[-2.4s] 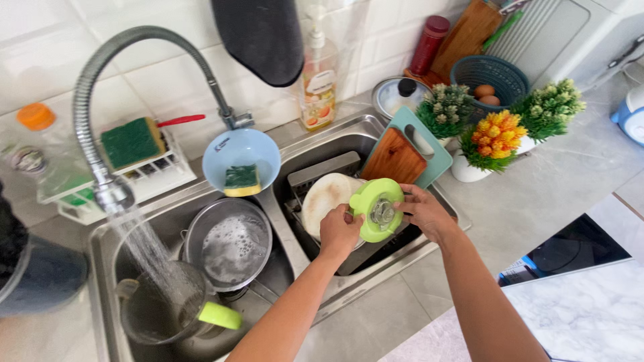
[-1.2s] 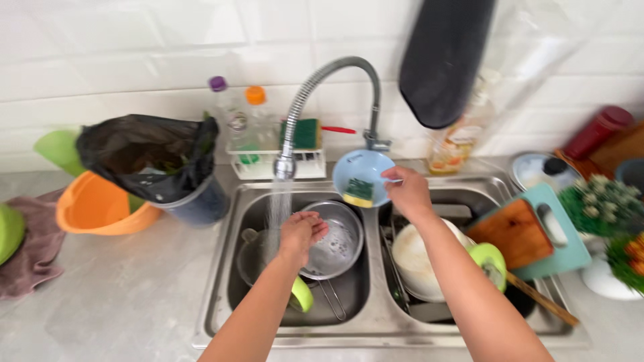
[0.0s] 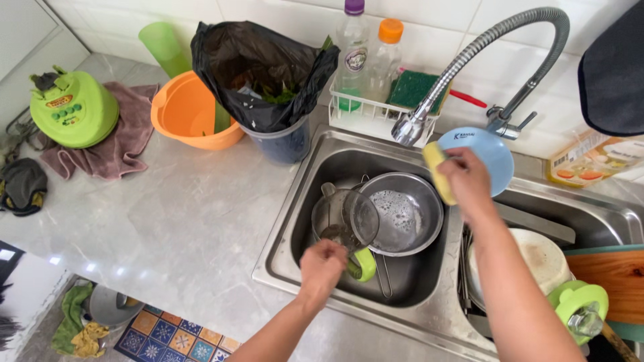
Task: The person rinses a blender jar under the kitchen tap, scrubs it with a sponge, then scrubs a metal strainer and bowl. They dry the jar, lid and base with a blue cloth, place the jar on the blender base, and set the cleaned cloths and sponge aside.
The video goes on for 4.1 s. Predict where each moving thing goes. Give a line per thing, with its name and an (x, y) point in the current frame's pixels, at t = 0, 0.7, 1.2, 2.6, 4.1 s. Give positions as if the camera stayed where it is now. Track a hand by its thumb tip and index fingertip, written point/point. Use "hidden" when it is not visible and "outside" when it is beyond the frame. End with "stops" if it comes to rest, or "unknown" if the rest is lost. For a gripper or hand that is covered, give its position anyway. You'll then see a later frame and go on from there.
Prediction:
clear blender jar with green handle: (345, 223) (344, 225) (350, 222) (371, 223) (368, 217)
yellow and green sponge: (439, 171) (386, 231) (415, 235) (413, 245) (376, 235)
left hand: (342, 248)/(344, 250) (384, 259)/(375, 250) (372, 209)/(361, 214) (388, 238)/(388, 218) (389, 242)/(376, 214)
right hand: (442, 167)/(443, 155) (396, 222)/(394, 215) (426, 227)/(423, 220) (416, 235)/(411, 228) (385, 214)/(373, 211)

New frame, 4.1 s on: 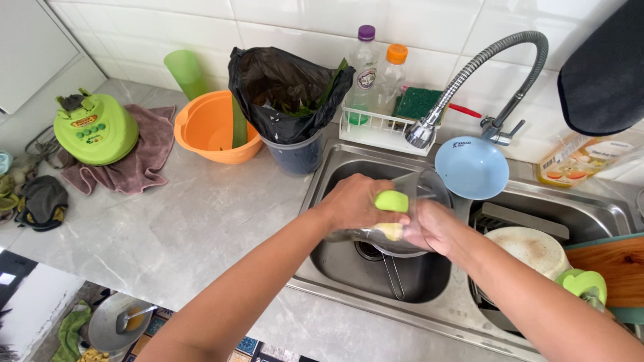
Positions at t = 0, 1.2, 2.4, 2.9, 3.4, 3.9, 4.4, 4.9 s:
clear blender jar with green handle: (382, 213) (379, 246) (391, 221) (361, 225) (374, 208) (373, 228) (384, 235) (362, 203)
yellow and green sponge: (389, 230) hidden (378, 235) (406, 187) (372, 198) (396, 176) (388, 195) (397, 203)
left hand: (408, 229)/(393, 206) (404, 209)/(398, 203) (413, 223)/(414, 191) (369, 185)/(368, 176) (346, 187)/(343, 188) (334, 203)/(331, 202) (336, 205)/(334, 200) (328, 194)/(325, 192)
right hand: (397, 211)/(386, 208) (401, 229)/(380, 221) (396, 222)/(387, 219) (423, 203)/(413, 164) (372, 225)/(371, 195) (396, 175)/(394, 176) (402, 174)/(376, 188) (393, 221)/(400, 210)

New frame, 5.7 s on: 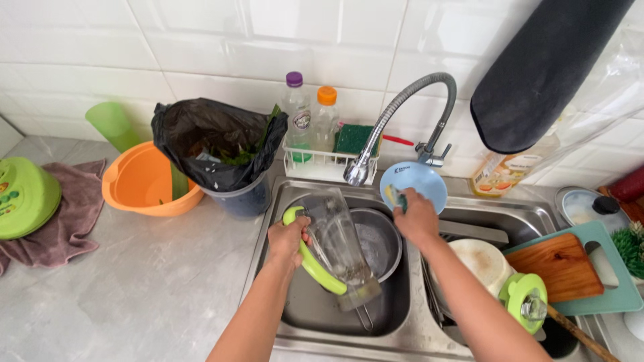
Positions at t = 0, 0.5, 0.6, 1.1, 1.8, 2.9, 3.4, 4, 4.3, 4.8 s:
clear blender jar with green handle: (339, 248) (351, 250) (352, 252) (347, 258) (329, 258) (325, 250) (316, 253) (327, 256) (321, 250) (326, 245)
yellow and green sponge: (395, 197) (411, 199) stops
chrome tap lever: (444, 154) (439, 154) (438, 154) (431, 161) (440, 160) stops
left hand: (308, 219)/(304, 221) (334, 209)/(331, 213) (338, 208)/(334, 213) (341, 209)/(335, 213) (332, 210)/(335, 214) (345, 232)/(345, 235) (322, 232)/(319, 239) (321, 242)/(320, 249) (324, 239)/(323, 241) (322, 232)/(323, 235)
right hand: (397, 208)/(402, 195) (439, 152)/(445, 138) (445, 149)/(444, 145) (434, 164)/(432, 158) (327, 179)/(335, 193) (335, 200)/(330, 196) (342, 206)/(335, 206) (331, 195)/(321, 195) (338, 207)/(332, 210) (329, 200)/(323, 207)

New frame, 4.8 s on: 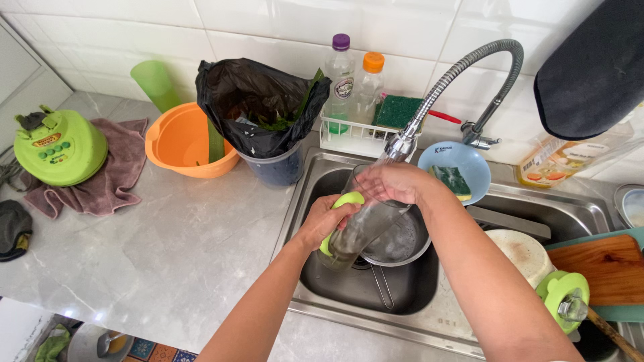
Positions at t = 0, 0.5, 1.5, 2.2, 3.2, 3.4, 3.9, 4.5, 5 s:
clear blender jar with green handle: (359, 221) (358, 217) (369, 223) (365, 245) (365, 233) (361, 224) (361, 223) (362, 236) (373, 247)
flexible chrome faucet spout: (453, 71) (458, 71) (449, 85) stops
left hand: (357, 207)/(357, 210) (356, 202)/(352, 209) (364, 199)/(358, 209) (377, 181)/(374, 195) (349, 216)/(345, 212) (344, 219)/(341, 212) (341, 215)/(339, 208) (363, 222)/(356, 216) (409, 219)/(396, 196)
right hand: (365, 176)/(357, 183) (382, 167)/(389, 136) (378, 154)/(378, 149) (390, 185)/(395, 198) (376, 194)/(382, 201) (371, 199)/(370, 209) (448, 155)/(443, 153) (483, 143)/(489, 132) (415, 232)/(425, 185)

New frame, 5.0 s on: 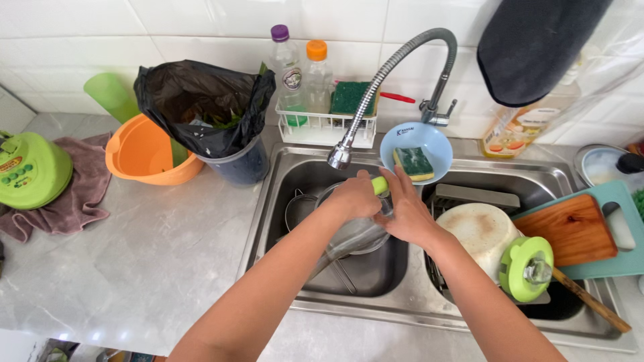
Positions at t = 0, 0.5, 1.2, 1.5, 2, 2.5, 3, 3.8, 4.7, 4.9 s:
clear blender jar with green handle: (342, 236) (380, 229) (531, 170) (528, 175) (525, 182) (516, 184) (538, 184) stops
yellow and green sponge: (414, 163) (414, 163) (414, 163) (414, 163) (414, 163) (414, 163) (414, 163) (404, 153) (387, 215) (386, 220)
stainless steel bowl: (354, 221) (354, 221) (354, 221) (354, 221) (354, 221) (354, 221) (354, 221) (355, 225) (350, 223) (345, 211)
left hand: (372, 205)/(359, 184) (435, 212)/(435, 170) (528, 172)/(502, 143) (515, 185)/(499, 163) (507, 198)/(496, 182) (478, 196)/(477, 188) (396, 192)/(405, 191) (324, 232)/(316, 224) (330, 227)/(337, 198) (327, 224)/(338, 193)
right hand: (376, 218)/(382, 170) (437, 202)/(439, 178) (577, 212)/(590, 214) (567, 216)/(577, 217) (555, 223)/(561, 226) (547, 227)/(556, 233) (484, 182)/(482, 178) (400, 162)/(409, 146) (389, 211)/(389, 204) (388, 216)/(387, 209)

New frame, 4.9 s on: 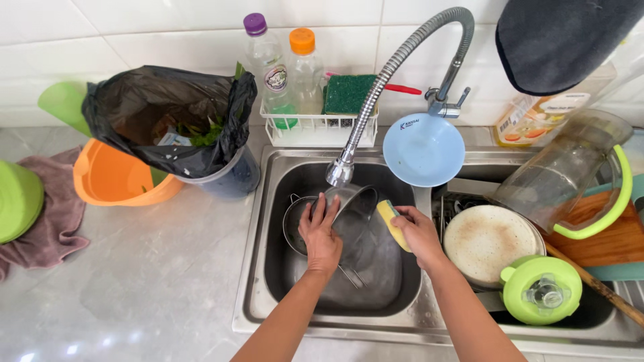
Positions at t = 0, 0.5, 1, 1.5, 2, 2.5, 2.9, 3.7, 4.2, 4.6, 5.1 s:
yellow and green sponge: (393, 224) (378, 238) (314, 249) (339, 209) (358, 214) (346, 275) (370, 207) (358, 188) (323, 217) (369, 220) (388, 250)
stainless steel bowl: (347, 219) (332, 225) (340, 247) (343, 235) (335, 243) (347, 228) (342, 235) (334, 231) (350, 218) (331, 222) (355, 217)
left hand: (328, 233)/(339, 199) (306, 236)/(308, 197) (296, 235)/(297, 215) (301, 225)/(303, 207) (307, 209)/(315, 191) (310, 216)/(317, 189) (319, 207)/(317, 216) (310, 205)/(313, 215) (307, 205)/(325, 205) (309, 203)/(326, 212) (362, 247)/(353, 245)
right hand: (395, 220)/(393, 210) (377, 236)/(374, 222) (313, 248)/(309, 236) (341, 221)/(337, 213) (383, 250)/(368, 237) (329, 265)/(330, 260) (365, 232)/(361, 213) (368, 192)/(366, 185) (325, 242)/(326, 231) (372, 216)/(373, 210) (388, 227)/(404, 228)

